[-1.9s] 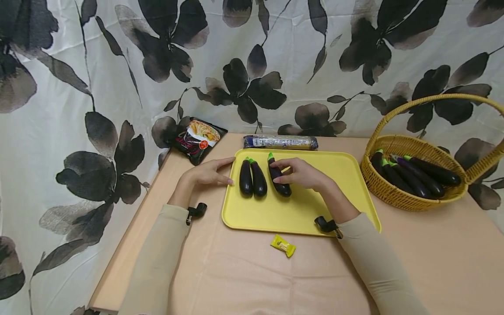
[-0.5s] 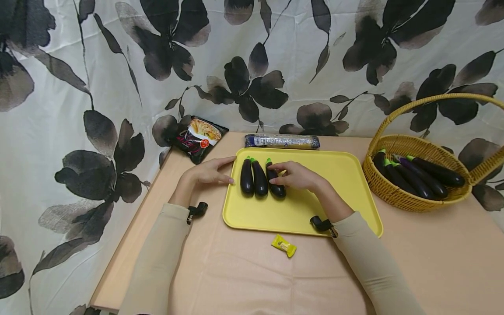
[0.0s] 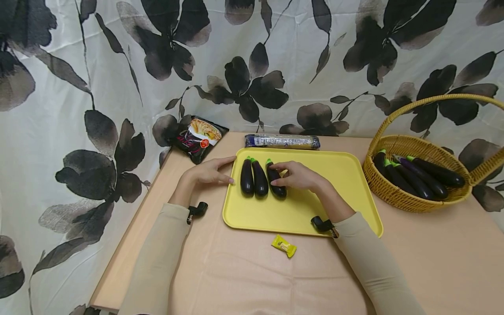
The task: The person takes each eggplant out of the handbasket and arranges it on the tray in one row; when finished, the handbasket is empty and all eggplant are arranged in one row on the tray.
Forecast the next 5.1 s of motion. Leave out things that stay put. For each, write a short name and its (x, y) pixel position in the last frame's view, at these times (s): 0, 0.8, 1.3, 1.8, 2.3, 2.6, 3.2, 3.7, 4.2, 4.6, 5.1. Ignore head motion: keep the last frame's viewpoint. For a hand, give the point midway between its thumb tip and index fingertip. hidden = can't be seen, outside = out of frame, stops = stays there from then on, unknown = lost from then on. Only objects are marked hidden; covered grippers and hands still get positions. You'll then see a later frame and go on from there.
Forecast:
dark eggplant with green stem: (439, 172) (439, 172) (439, 172) (439, 172) (439, 172) (439, 172) (439, 172) (439, 172) (425, 173) stops
right hand: (270, 176) (273, 170) (297, 160) (344, 146) (378, 143) (389, 143) (424, 146) (428, 160) (424, 166) (424, 169) unknown

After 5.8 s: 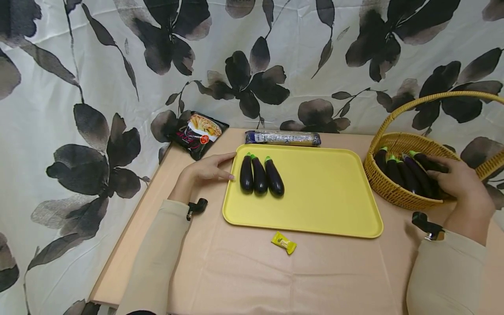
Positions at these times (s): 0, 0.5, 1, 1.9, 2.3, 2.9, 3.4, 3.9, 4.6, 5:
dark eggplant with green stem: (429, 164) (424, 157) (420, 155) (415, 159) (395, 154) (343, 152) (317, 158) (302, 169) (294, 176) (294, 182)
right hand: (432, 160) (425, 150) (416, 147) (411, 151) (393, 151) (339, 151) (312, 155) (295, 167) (289, 173) (287, 178)

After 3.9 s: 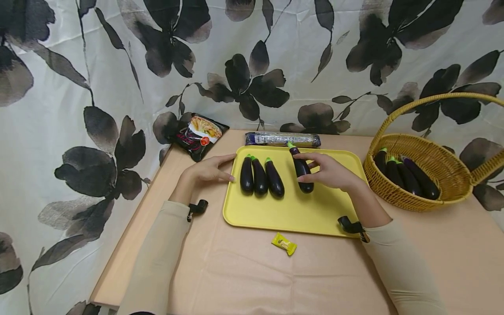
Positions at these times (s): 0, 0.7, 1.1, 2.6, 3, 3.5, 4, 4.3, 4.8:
dark eggplant with green stem: (302, 171) (294, 177) (294, 183) (288, 181) stops
right hand: (295, 168) (289, 174) (287, 179) (300, 160) (321, 148) (353, 137) (386, 139) (399, 140) (411, 152)

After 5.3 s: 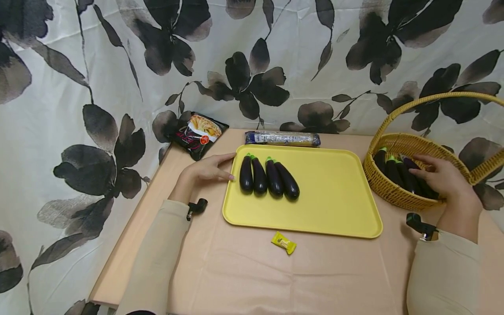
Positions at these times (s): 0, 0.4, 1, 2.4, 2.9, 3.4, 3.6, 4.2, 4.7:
long eggplant with purple stem: (419, 177) (418, 174) (417, 174) (418, 174) (424, 158) (420, 153) (416, 157) (410, 163) (394, 156)
right hand: (415, 160) (413, 164) (417, 166) (418, 168) (426, 150) (419, 146) (415, 150) (410, 160) (397, 156)

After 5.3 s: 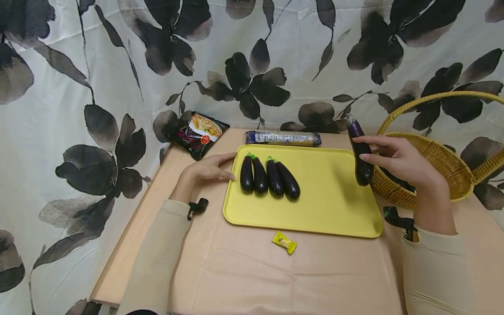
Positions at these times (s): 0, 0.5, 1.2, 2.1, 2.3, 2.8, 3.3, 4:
long eggplant with purple stem: (361, 152) (331, 157) (311, 174) (304, 182) stops
right hand: (359, 150) (326, 153) (304, 169) (298, 176) (298, 176) (298, 174) (310, 161) (354, 139)

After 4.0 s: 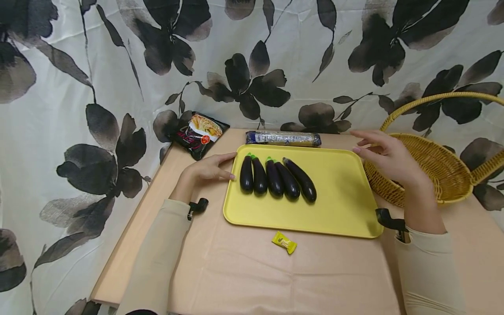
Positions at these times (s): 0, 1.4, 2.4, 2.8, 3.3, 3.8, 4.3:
dark eggplant with green stem: (410, 180) (410, 180) (408, 179) (408, 180) (410, 175) (419, 163) (413, 158)
right hand: (353, 141) (406, 156) (407, 172) (405, 173) (408, 168) (420, 151) (415, 148)

